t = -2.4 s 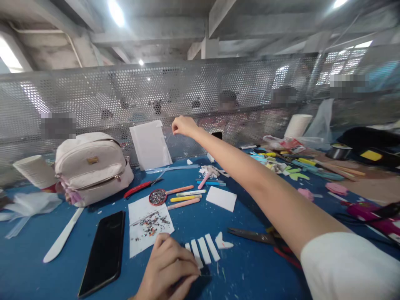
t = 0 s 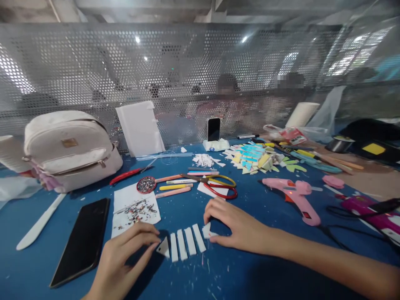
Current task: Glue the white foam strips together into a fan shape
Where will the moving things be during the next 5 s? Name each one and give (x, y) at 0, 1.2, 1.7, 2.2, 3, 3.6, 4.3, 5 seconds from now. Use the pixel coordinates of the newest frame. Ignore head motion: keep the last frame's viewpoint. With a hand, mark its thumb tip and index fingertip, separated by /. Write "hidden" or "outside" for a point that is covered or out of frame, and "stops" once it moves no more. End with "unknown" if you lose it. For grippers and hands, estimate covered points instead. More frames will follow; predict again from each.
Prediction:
right hand: (210, 238)/(208, 227) (130, 238)/(132, 223) (77, 258)/(87, 237) (182, 268)/(168, 220) (190, 270)/(175, 225) (188, 265)/(176, 228) (188, 266)/(175, 228) (62, 250)/(92, 189)

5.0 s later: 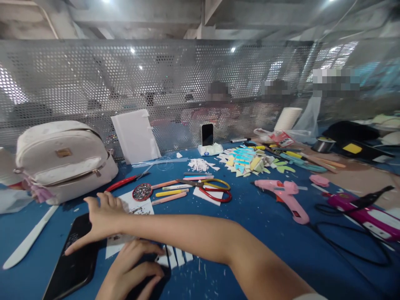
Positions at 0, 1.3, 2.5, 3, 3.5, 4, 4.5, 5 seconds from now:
left hand: (156, 269)/(160, 274) (155, 270)/(159, 277) (159, 273)/(161, 281) (156, 273)/(161, 280) (158, 255)/(163, 262) (175, 243)/(178, 252) (76, 223)/(86, 209) (65, 221)/(77, 211)
right hand: (54, 264)/(86, 198) (66, 228)/(79, 202) (89, 246)/(88, 251) (103, 230)/(98, 236) (174, 237)/(170, 237) (177, 248)/(181, 249) (193, 229)/(198, 237) (195, 230)/(199, 235)

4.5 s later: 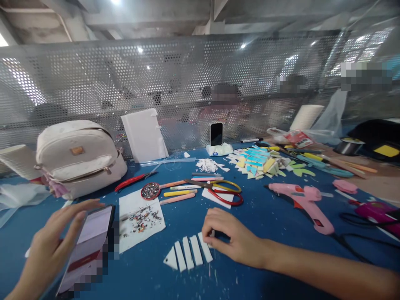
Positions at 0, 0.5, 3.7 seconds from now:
left hand: (89, 220)/(97, 207) (78, 217)/(89, 207) (55, 241)/(79, 231)

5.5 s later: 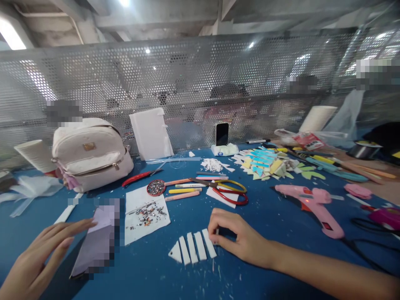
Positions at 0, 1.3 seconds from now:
right hand: (210, 234)/(214, 240) (205, 232)/(206, 236)

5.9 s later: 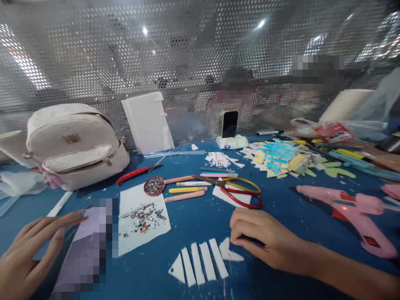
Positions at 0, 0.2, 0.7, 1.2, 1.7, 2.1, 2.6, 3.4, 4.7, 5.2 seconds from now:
right hand: (235, 236)/(238, 245) (236, 236)/(239, 245) (235, 237)/(239, 246) (234, 237)/(238, 246) (235, 237)/(238, 246) (235, 238)/(239, 246) (238, 243)/(238, 249) (253, 205)/(248, 211) (245, 207)/(244, 214) (244, 208)/(244, 214)

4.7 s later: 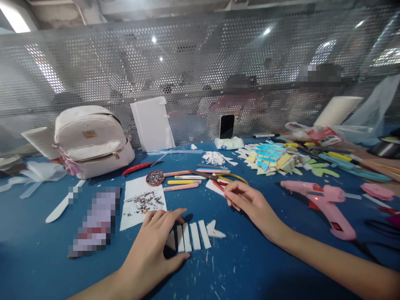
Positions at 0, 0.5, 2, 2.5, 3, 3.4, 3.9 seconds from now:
left hand: (179, 249)/(187, 213) (173, 250)/(179, 211) (203, 249)/(208, 204) (214, 240)/(221, 204) (214, 213)/(221, 194) (189, 207)/(195, 213) (162, 223)/(170, 223)
right hand: (227, 190)/(228, 198) (227, 191)/(228, 198) (227, 194)/(229, 201) (227, 195)/(228, 201) (228, 200)/(229, 206) (227, 206)/(229, 212) (222, 209)/(223, 216)

